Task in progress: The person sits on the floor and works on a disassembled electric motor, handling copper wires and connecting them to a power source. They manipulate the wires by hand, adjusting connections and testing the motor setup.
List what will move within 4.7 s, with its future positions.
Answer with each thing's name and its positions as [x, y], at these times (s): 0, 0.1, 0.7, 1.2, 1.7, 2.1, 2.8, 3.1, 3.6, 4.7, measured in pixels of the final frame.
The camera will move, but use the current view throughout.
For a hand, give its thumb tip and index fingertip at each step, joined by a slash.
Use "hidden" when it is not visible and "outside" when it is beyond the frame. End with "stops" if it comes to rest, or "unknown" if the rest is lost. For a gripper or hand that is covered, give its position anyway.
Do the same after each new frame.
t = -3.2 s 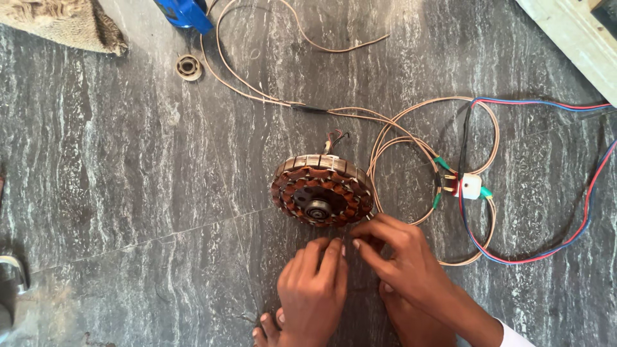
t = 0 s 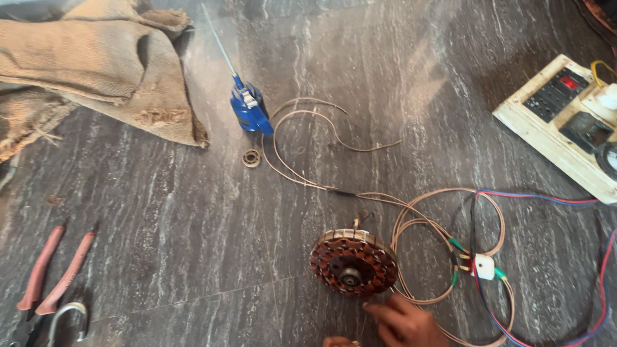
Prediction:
small grey metal blade: hidden hidden hidden [400, 302] [402, 302] [403, 303] [396, 300] [396, 300] [371, 286] hidden
right hand: [384, 327]/[370, 312] [381, 335]/[365, 321] [391, 317]/[383, 308] [413, 317]/[405, 294] [385, 316]/[380, 321] [394, 325]/[389, 332] [412, 335]/[402, 299] [406, 319]/[402, 304] [393, 314]/[377, 294] [383, 319]/[381, 311]

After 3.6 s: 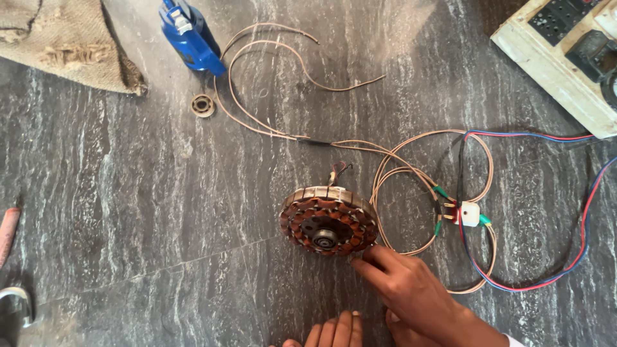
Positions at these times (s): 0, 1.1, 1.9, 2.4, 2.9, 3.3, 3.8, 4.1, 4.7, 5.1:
left hand: [354, 329]/[349, 317] [341, 318]/[353, 321] [349, 324]/[356, 332] [354, 328]/[361, 335] [362, 331]/[356, 339] outside/[362, 344] [346, 321]/[342, 318] [349, 287]/[335, 272] [349, 283]/[343, 278] [317, 279]/[318, 285]
right hand: [377, 286]/[359, 266] [364, 287]/[363, 279] [363, 281]/[362, 273] [370, 282]/[367, 272] [384, 301]/[368, 280] [389, 329]/[371, 304] [426, 276]/[417, 268] [416, 288]/[416, 281] [390, 304]/[398, 301] [367, 339]/[369, 323]

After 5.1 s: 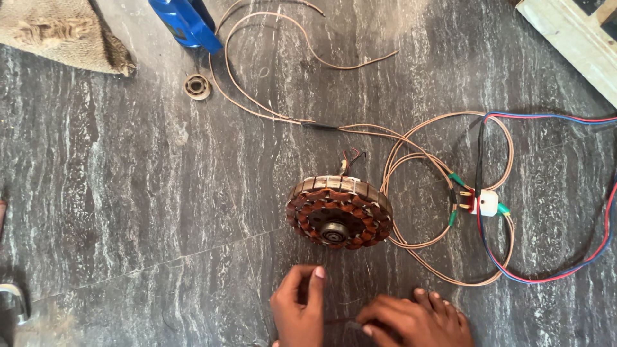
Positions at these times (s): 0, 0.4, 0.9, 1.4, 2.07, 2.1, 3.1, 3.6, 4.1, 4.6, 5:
small grey metal blade: hidden [346, 282] [341, 249] [338, 251] hidden hidden hidden hidden hidden hidden hidden
thin copper motor lead wire: hidden [334, 273] [330, 261] [330, 264] [331, 259] [332, 258] [333, 268] [331, 266] [337, 263] [342, 263] [343, 264]
left hand: [320, 270]/[320, 276] [316, 278]/[321, 277] [310, 283]/[317, 282] [313, 286]/[319, 285] [315, 286]/[322, 286] [315, 287]/[322, 286] [315, 288]/[321, 289] [315, 288]/[322, 288] [316, 288]/[322, 289] [340, 307]/[344, 298] [354, 317]/[346, 309]
right hand: [371, 330]/[372, 313] [352, 299]/[354, 277] [353, 278]/[343, 250] [353, 279]/[340, 254] [333, 300]/[318, 273] [338, 294]/[323, 267] [351, 272]/[342, 250] [346, 289]/[334, 260] [340, 295]/[330, 271] [355, 292]/[341, 270] [376, 281]/[358, 264]

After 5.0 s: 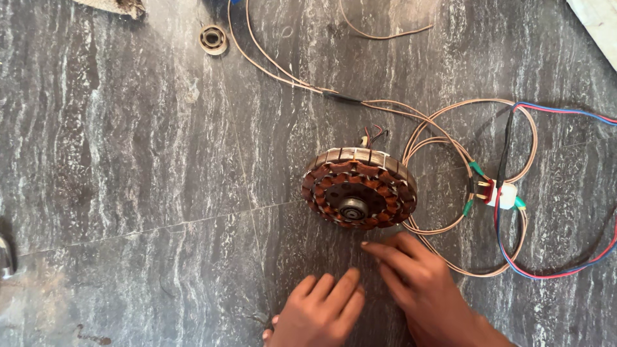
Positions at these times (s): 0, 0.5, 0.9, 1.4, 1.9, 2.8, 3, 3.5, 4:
small grey metal blade: hidden hidden [368, 245] [369, 241] [352, 257] [354, 237] [356, 235] hidden hidden
left hand: [358, 302]/[350, 293] [321, 249]/[345, 280] [349, 256]/[356, 274] [359, 268]/[361, 281] [349, 273]/[346, 275] [340, 272]/[336, 286] [340, 274]/[339, 288] [335, 276]/[338, 288] [336, 276]/[338, 289]
right hand: [385, 267]/[368, 247] [387, 267]/[374, 251] [382, 271]/[376, 249] [381, 273]/[375, 248] [364, 267]/[354, 248] [362, 255]/[356, 243] [366, 246]/[365, 234] [357, 272]/[352, 258] [356, 260]/[354, 248]

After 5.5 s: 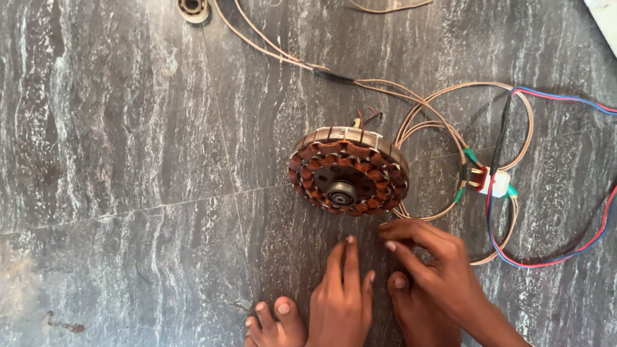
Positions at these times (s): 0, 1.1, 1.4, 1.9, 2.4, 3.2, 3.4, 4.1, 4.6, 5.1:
small grey metal blade: [383, 236] [357, 239] [346, 278] [344, 290] [338, 294] [336, 289] hidden hidden hidden hidden
left hand: [372, 275]/[354, 245] [331, 316]/[332, 300] [334, 316]/[333, 297] [335, 319]/[333, 297] [331, 318]/[329, 297] [326, 308]/[322, 293] [326, 308]/[322, 293] [326, 309]/[323, 296] [324, 317]/[320, 299] [305, 310]/[308, 303]
right hand: [396, 249]/[390, 237] [372, 274]/[359, 246] [361, 290]/[355, 278] [357, 297]/[350, 279] [360, 301]/[348, 282] [344, 296]/[341, 282] [343, 294]/[337, 278] [336, 296]/[333, 279] [339, 295]/[330, 279] [361, 308]/[352, 297]

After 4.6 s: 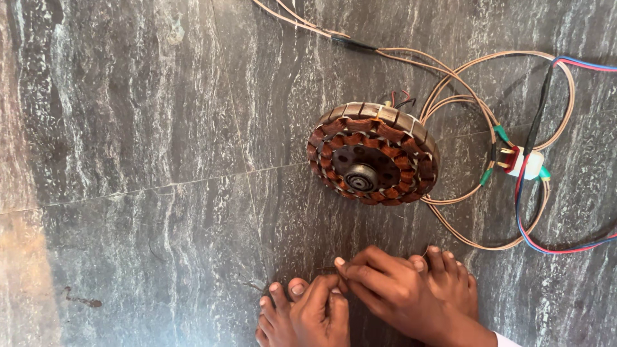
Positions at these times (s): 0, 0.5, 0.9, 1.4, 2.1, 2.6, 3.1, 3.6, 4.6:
small grey metal blade: hidden hidden hidden [385, 244] [375, 219] hidden hidden hidden hidden
left hand: [334, 299]/[331, 280] [315, 291]/[319, 284] [253, 267]/[165, 256] [301, 265]/[294, 249] [353, 254]/[359, 250] [353, 255]/[359, 250] [350, 254]/[355, 253] stops
right hand: [351, 280]/[343, 264] [374, 294]/[365, 283] [389, 295]/[377, 286] [389, 257]/[387, 239] [384, 234]/[378, 219] [375, 239]/[367, 223] [362, 251]/[354, 230] [360, 259]/[351, 240] [359, 260]/[351, 244]

